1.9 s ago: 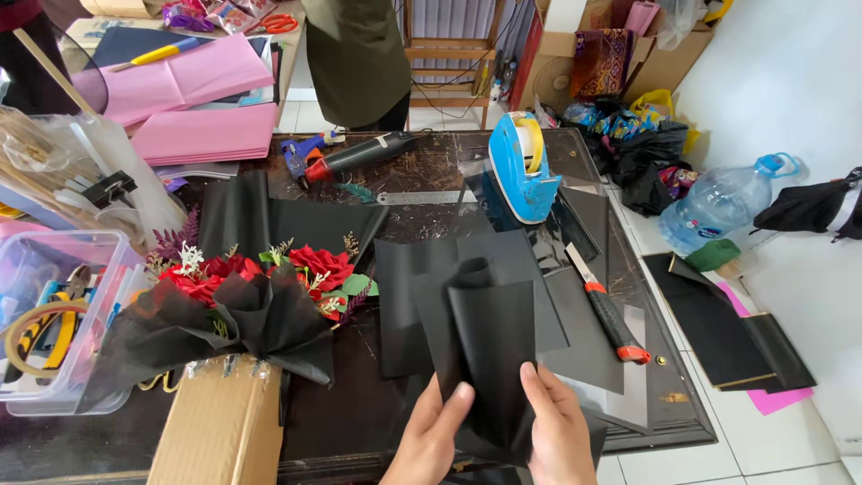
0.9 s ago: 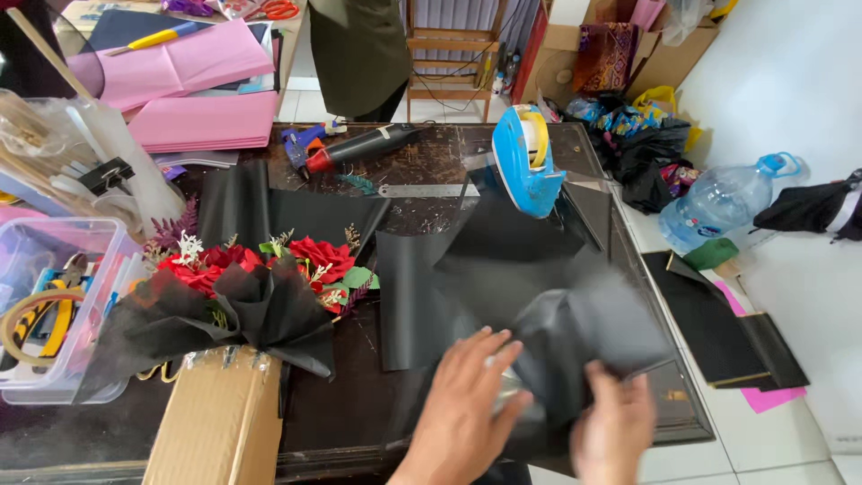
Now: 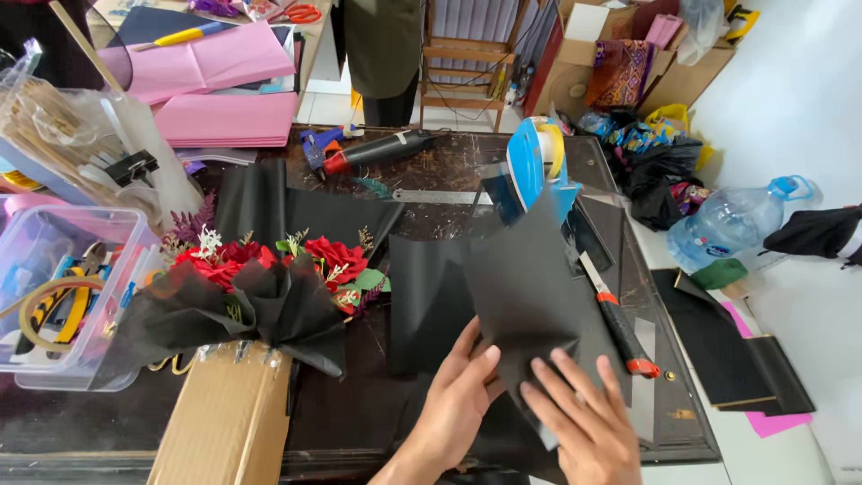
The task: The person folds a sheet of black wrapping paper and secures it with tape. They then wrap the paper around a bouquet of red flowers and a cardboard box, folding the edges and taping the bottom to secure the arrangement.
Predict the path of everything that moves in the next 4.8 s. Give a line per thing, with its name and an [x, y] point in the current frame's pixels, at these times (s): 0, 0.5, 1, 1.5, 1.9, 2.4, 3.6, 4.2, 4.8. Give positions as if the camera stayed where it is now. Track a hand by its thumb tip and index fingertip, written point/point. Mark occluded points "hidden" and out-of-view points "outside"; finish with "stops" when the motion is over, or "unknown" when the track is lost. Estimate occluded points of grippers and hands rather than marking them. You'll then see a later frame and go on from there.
black wrapping paper sheet: [528, 307] [485, 327] [515, 326] [496, 320] [503, 325] [500, 325] [472, 320] [493, 316] [497, 317]
left hand: [493, 355]/[495, 316] [443, 360]/[432, 354] [476, 374]/[446, 329] [441, 323]/[409, 301] [543, 385]/[523, 323] [517, 357]/[501, 304] [517, 338]/[496, 293] [512, 322]/[499, 275] [508, 323]/[491, 272]
right hand: [569, 414]/[524, 395] [510, 443]/[496, 417] [531, 418]/[509, 401] [542, 412]/[536, 399] [561, 382]/[564, 362] [555, 404]/[547, 359] [528, 395]/[493, 366] [520, 394]/[504, 355] [541, 393]/[510, 350]

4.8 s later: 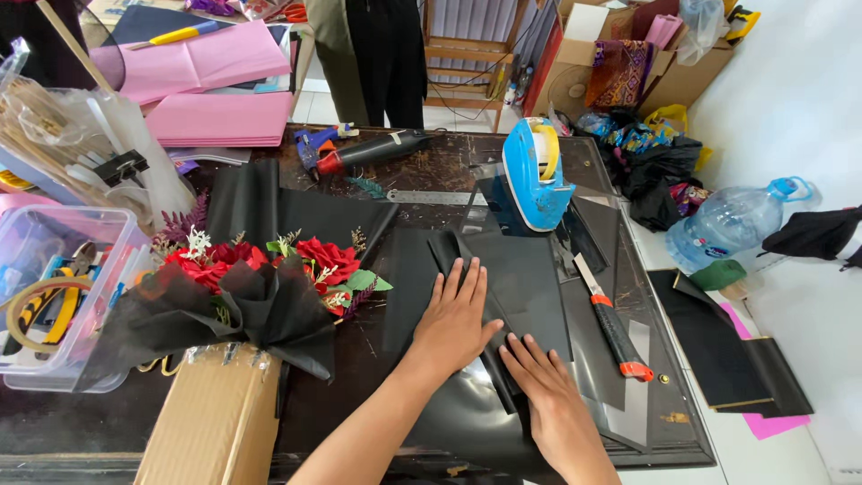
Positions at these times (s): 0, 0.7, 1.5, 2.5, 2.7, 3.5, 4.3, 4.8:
black wrapping paper sheet: [490, 321] [487, 317] [494, 320] [499, 316] [505, 311] [498, 320] stops
left hand: [502, 326]/[485, 275] [500, 330]/[467, 271] [510, 330]/[474, 266] [512, 325]/[471, 270] [509, 317]/[471, 268] [531, 341]/[522, 291] [514, 338]/[484, 262] [515, 345]/[478, 258]
right hand: [534, 397]/[503, 354] [533, 401]/[518, 343] [511, 409]/[514, 355] [508, 408]/[513, 354] [508, 410]/[513, 358] [498, 417]/[513, 356] [500, 418]/[509, 362] [534, 412]/[522, 370]

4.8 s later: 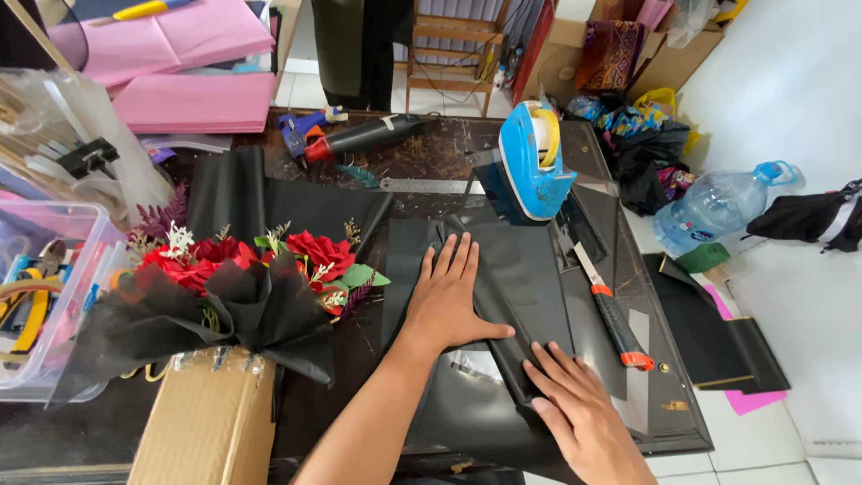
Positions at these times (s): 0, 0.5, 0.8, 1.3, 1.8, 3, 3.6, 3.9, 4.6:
piece of clear tape: hidden hidden hidden [572, 177] [587, 180] [539, 379] stops
right hand: [537, 406]/[523, 364] [597, 187]/[592, 187] [558, 160]/[553, 174] [566, 175]/[567, 187] [561, 184]/[565, 195] [532, 380]/[566, 388] [541, 405]/[580, 399] [547, 400]/[582, 399] [555, 165]/[560, 169]

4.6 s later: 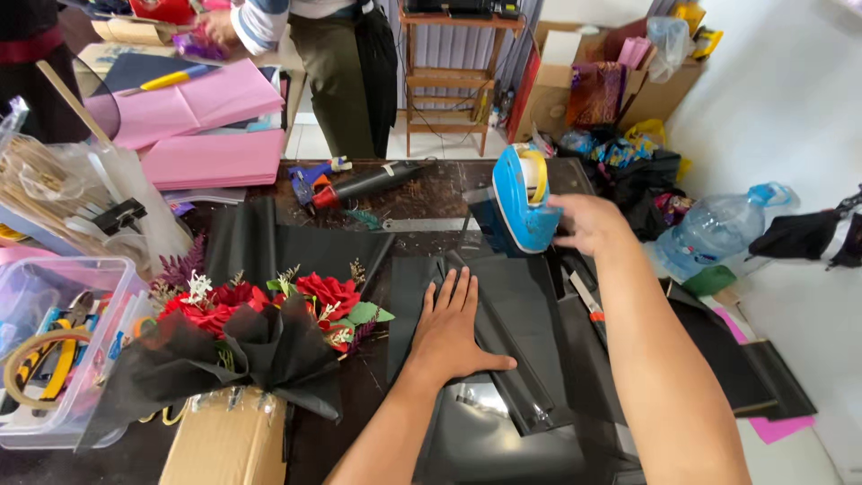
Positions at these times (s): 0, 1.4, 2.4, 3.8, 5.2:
black wrapping paper sheet: [504, 342] [505, 343] [499, 343] [500, 340] [510, 375]
piece of clear tape: hidden [566, 213] [530, 323] [527, 366] [540, 405]
left hand: [522, 374]/[476, 287] [520, 374]/[477, 287] [516, 374]/[475, 287] [514, 374]/[475, 288] [458, 294]/[449, 278]
right hand: [543, 200]/[550, 203] [562, 201]/[559, 222] [529, 353]/[524, 308] [547, 389]/[559, 380] [554, 478]/[539, 434]

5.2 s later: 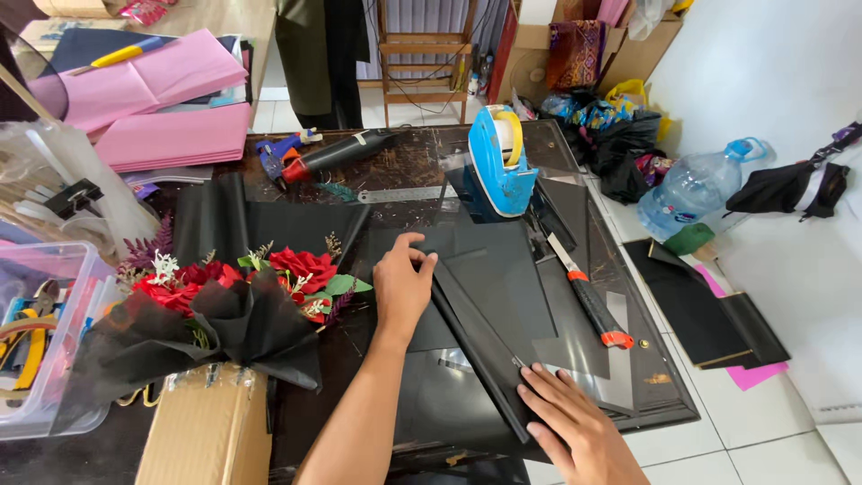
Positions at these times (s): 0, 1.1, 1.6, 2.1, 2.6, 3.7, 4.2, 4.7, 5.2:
black wrapping paper sheet: [488, 337] [311, 383] [111, 428] [249, 381] [272, 363] [239, 345] [234, 350] [226, 350] [274, 349]
red flower bouquet with cardboard box base: [221, 329] [221, 329] [275, 320] [386, 294] [444, 304] [344, 325] [324, 337] [313, 337] [301, 323]
left hand: [434, 261]/[424, 246] outside/[218, 429] [137, 482]/[133, 481] [270, 453]/[282, 428] [276, 389]/[220, 351] [307, 408]/[282, 376] [311, 404]/[325, 400] [311, 391]/[310, 420] [304, 401]/[289, 414]

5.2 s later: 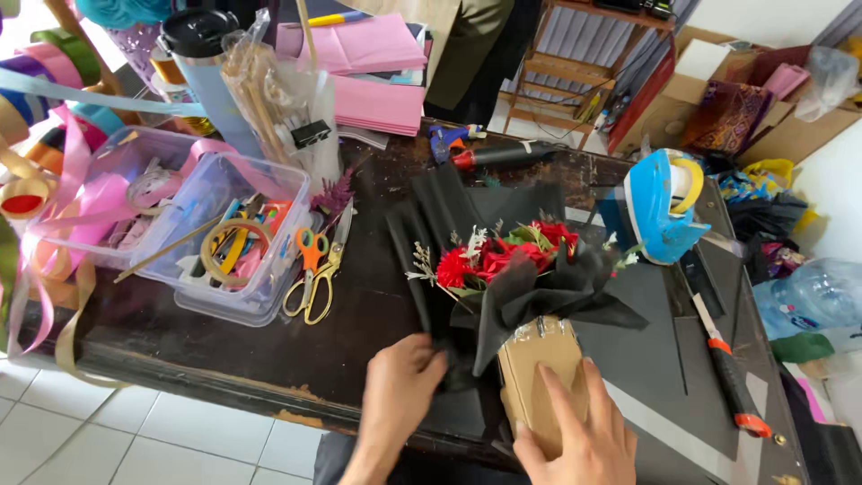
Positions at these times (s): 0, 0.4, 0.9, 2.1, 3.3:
black wrapping paper sheet: [428, 310] [398, 391] [350, 330] [562, 306] [525, 327]
red flower bouquet with cardboard box base: [528, 296] [481, 306] stops
left hand: [443, 365]/[428, 371] [358, 460]/[358, 455] [347, 466]/[345, 443] [492, 440]/[476, 438] [490, 438]/[473, 444]
right hand: [522, 430]/[543, 369] [407, 464]/[418, 426] [384, 449]/[423, 367] [497, 430]/[502, 450] [494, 432]/[492, 453]

